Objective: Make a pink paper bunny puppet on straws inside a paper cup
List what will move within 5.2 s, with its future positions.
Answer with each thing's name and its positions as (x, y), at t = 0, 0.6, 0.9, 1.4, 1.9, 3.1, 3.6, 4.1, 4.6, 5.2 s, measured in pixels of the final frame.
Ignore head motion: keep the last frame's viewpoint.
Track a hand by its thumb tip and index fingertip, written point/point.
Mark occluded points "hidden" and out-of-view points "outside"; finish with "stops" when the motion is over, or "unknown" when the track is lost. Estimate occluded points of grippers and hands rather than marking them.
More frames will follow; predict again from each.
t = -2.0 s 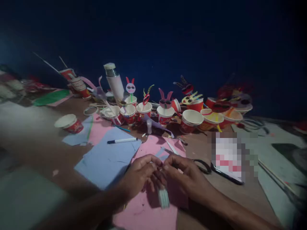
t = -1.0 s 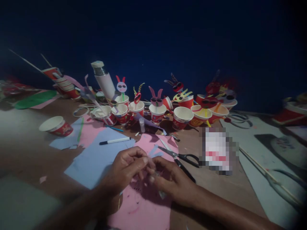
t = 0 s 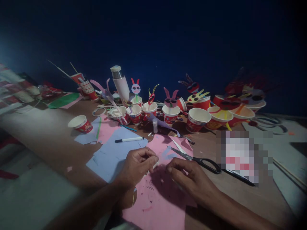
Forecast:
bundle of white straws: (131, 182) (131, 182) (131, 182) (131, 182) (131, 182) (131, 182) (131, 182) (131, 182) (133, 185) (122, 200)
left hand: (158, 158)/(157, 163) (158, 162)/(158, 160) (160, 160)/(156, 158) (155, 156)/(153, 157) (154, 157)/(154, 159) (154, 158)/(154, 160) (153, 158)/(154, 160) (154, 158)/(154, 160) (147, 155)/(155, 153) (151, 171)/(159, 162)
right hand: (170, 168)/(172, 181) (171, 168)/(174, 180) (171, 171)/(173, 182) (168, 181)/(162, 162) (165, 179)/(162, 170) (154, 181)/(162, 176) (155, 180)/(160, 170) (159, 180)/(158, 166) (159, 180)/(160, 172) (159, 179)/(160, 171)

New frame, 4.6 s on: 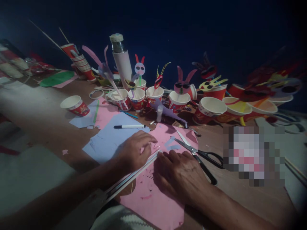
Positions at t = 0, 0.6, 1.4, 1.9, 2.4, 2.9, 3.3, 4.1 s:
bundle of white straws: (133, 176) (120, 190) hidden hidden hidden hidden hidden (155, 158)
left hand: (149, 145)/(158, 143) (152, 161)/(161, 153) (156, 169)/(161, 153) (158, 170)/(162, 153) (158, 169)/(162, 153) (157, 168)/(163, 156) (156, 167)/(165, 156) (157, 171)/(165, 162)
right hand: (160, 171)/(162, 162) (160, 169)/(161, 162) (164, 170)/(170, 166) (167, 172)/(167, 166) (165, 172)/(167, 167) (165, 174)/(166, 168) (163, 174)/(166, 166) (188, 174)/(193, 175)

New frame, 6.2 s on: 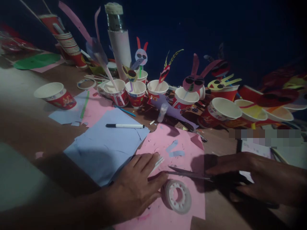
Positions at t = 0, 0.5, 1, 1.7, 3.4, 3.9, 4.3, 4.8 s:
black-handled scissors: hidden (211, 172) (208, 172) (205, 174) hidden (211, 202) (207, 209) (205, 183)
left hand: (161, 194)/(167, 175) (161, 194)/(167, 173) (162, 193)/(166, 173) (163, 193)/(167, 173) (160, 194)/(162, 168) (159, 191)/(165, 169) stops

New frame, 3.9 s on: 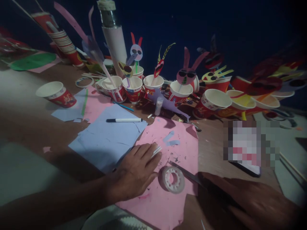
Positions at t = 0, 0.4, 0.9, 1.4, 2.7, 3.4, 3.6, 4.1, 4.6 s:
black-handled scissors: (204, 183) (200, 189) (199, 168) (193, 167) hidden hidden hidden hidden hidden
bundle of white straws: (157, 151) (157, 151) (157, 151) (157, 151) (128, 176) (128, 176) (128, 176) (129, 177) (126, 177)
pink paper bunny head with blue ears: (163, 147) (163, 147) (163, 147) (163, 147) (161, 145) (162, 145) (162, 145) (158, 140) (154, 138)
large pink paper sheet: (164, 166) (164, 166) (164, 166) (164, 166) (164, 166) (164, 166) (164, 166) (157, 165) (155, 166)
left hand: (157, 174)/(162, 156) (161, 174)/(162, 157) (160, 175)/(162, 157) (160, 175)/(164, 158) (153, 138)/(152, 140) (154, 142)/(157, 142) (158, 145)/(157, 143) (153, 141)/(149, 143) (151, 138)/(145, 139)
right hand: (227, 199)/(203, 176) (223, 200)/(200, 179) (225, 184)/(210, 169) (202, 172)/(188, 166) (172, 168)/(166, 160) (171, 168)/(167, 163) (171, 167)/(167, 162) (177, 155)/(170, 150) (179, 155)/(177, 155)

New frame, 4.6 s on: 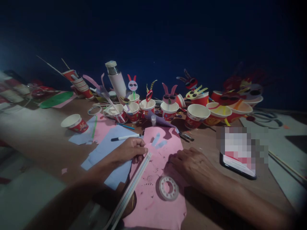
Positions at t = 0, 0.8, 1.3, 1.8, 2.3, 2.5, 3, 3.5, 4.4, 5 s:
roll of clear tape: (168, 188) (168, 188) (168, 188) (168, 188) (168, 188) (168, 188) (170, 186) (181, 156) (189, 148) (194, 159)
bundle of white straws: (131, 188) (179, 169) (185, 170) (178, 170) (177, 174) (176, 177) (151, 170) (153, 169) (155, 167) (159, 167)
pink paper bunny head with blue ears: (152, 151) (171, 129) (179, 133) (175, 134) (172, 136) (168, 135) (129, 111) (137, 115) (144, 122) (145, 121)
large pink paper sheet: (156, 177) (160, 171) stops
left hand: (149, 150)/(145, 152) (169, 132)/(168, 134) (162, 130)/(170, 136) (174, 139)/(176, 139) (175, 141)/(178, 136) (173, 140)/(175, 136) (134, 117)/(134, 118) (141, 122)/(140, 122) (149, 126)/(147, 127) (151, 125)/(147, 127)
right hand: (176, 164)/(175, 165) (185, 137)/(179, 141) (182, 137)/(180, 141) (178, 140)/(178, 144) (177, 140)/(180, 146) (181, 137)/(181, 144) (183, 202)/(165, 175) (189, 168)/(177, 148) (185, 137)/(191, 140) (191, 139)/(187, 136)

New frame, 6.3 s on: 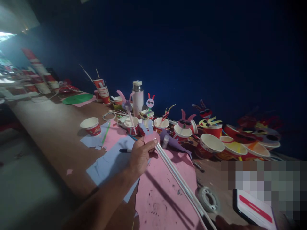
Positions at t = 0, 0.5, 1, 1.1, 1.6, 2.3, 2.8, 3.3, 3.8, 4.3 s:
black-handled scissors: hidden hidden (186, 174) (179, 171) (178, 173) (178, 174) (176, 175) (176, 176) (177, 175) (178, 172)
bundle of white straws: (182, 185) (174, 186) (179, 192) (179, 192) (182, 196) (182, 197) stops
pink paper bunny head with blue ears: (152, 139) (149, 138) (153, 145) (153, 146) (157, 149) stops
left hand: (158, 141)/(155, 141) (155, 140)/(153, 140) (160, 145)/(158, 143) (160, 147)/(158, 145) (165, 152)/(164, 149) (166, 152)/(164, 151) (164, 152)/(164, 149) stops

